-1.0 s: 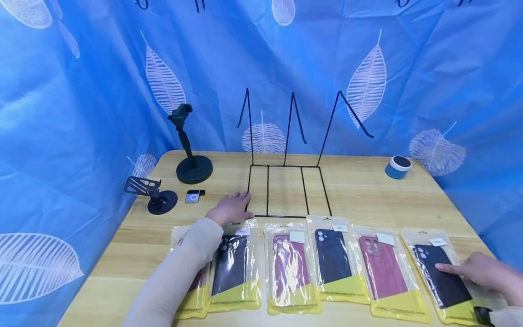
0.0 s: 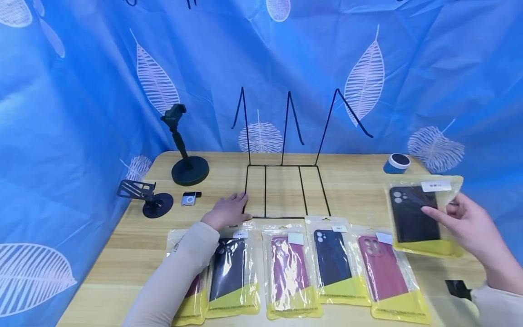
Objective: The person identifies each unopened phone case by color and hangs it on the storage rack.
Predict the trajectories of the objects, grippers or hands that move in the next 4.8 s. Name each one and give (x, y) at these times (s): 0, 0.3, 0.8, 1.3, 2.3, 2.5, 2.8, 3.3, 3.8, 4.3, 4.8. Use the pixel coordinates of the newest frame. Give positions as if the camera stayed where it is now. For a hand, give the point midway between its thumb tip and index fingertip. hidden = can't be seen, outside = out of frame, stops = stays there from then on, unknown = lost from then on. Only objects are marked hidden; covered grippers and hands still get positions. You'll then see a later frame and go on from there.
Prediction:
black phone case in yellow packet: (422, 216) (402, 204) (378, 182) (370, 174) (356, 149) (351, 144) (345, 137) (340, 132) (338, 129) (331, 123) (335, 122)
right hand: (433, 207) (419, 196) (392, 173) (383, 171) (367, 149) (368, 141) (362, 135) (350, 123) (355, 119) (359, 133) (377, 213)

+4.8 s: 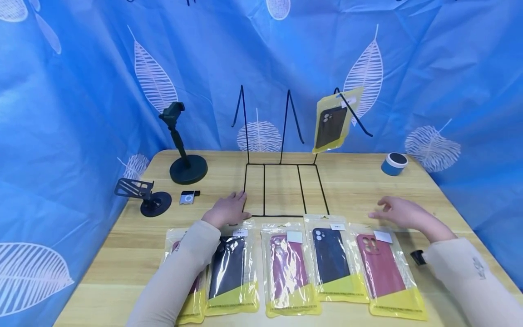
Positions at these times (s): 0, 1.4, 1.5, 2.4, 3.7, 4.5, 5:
red phone case in yellow packet: (385, 270) (390, 273) (391, 273) (388, 222) (364, 170) (351, 151) (341, 138)
right hand: (376, 212) (394, 246) (394, 246) (397, 206) (379, 155) (363, 136) (353, 123)

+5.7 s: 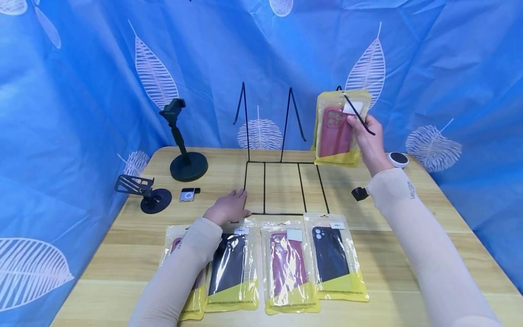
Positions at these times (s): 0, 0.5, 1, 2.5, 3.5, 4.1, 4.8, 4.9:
red phone case in yellow packet: (339, 130) (340, 123) (338, 119) stops
black phone case in yellow packet: (333, 256) (333, 256) (333, 256) (339, 255) (364, 180) (357, 165) (345, 145) (343, 142)
right hand: (352, 116) (357, 128) (344, 170) (348, 214) (400, 149) (390, 131) (375, 110) (373, 108)

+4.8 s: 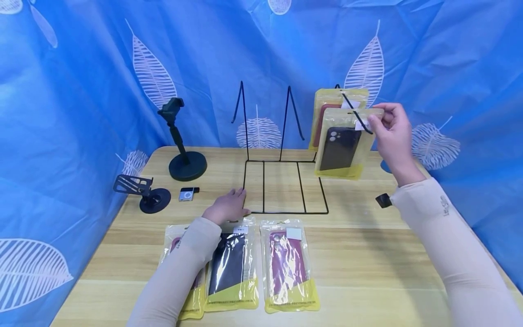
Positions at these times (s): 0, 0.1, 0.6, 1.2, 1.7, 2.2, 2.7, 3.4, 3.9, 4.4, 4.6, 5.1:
black phone case in yellow packet: (344, 144) (342, 141) (336, 131) (333, 125) stops
red phone case in yellow packet: (289, 265) (289, 265) (289, 265) (289, 265) (289, 265) (289, 265) (289, 265) (286, 270) (285, 267) (288, 234) (292, 202) (295, 171)
right hand: (374, 108) (372, 106) (367, 98) (364, 95) (363, 118) (347, 159) (304, 215) (295, 230) (299, 225) (309, 196) (319, 177) (328, 142)

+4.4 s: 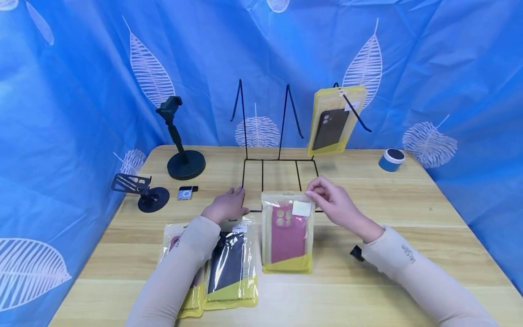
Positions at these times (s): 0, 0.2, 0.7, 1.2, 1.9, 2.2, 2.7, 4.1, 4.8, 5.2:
red phone case in yellow packet: (288, 233) (291, 200) (294, 170) (298, 162) (288, 140) (290, 123) (282, 117) (288, 119) stops
right hand: (308, 194) (318, 175) (327, 140) (326, 132) (309, 117) (299, 106) (299, 103) (319, 200) unknown

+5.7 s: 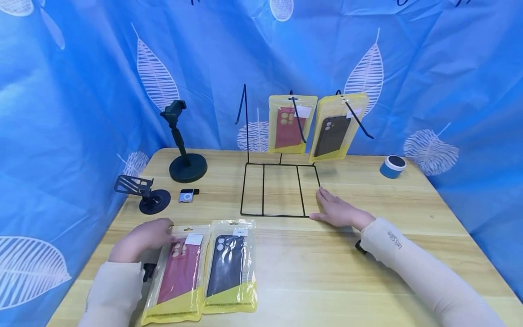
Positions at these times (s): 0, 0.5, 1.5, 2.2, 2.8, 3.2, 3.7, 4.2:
red phone case in yellow packet: (179, 273) (178, 276) (221, 170) (234, 157) (235, 154) (241, 143) (242, 134) (242, 127)
left hand: (173, 234) (172, 231) (189, 131) (209, 116) (214, 113) (219, 105) (222, 96) (224, 90)

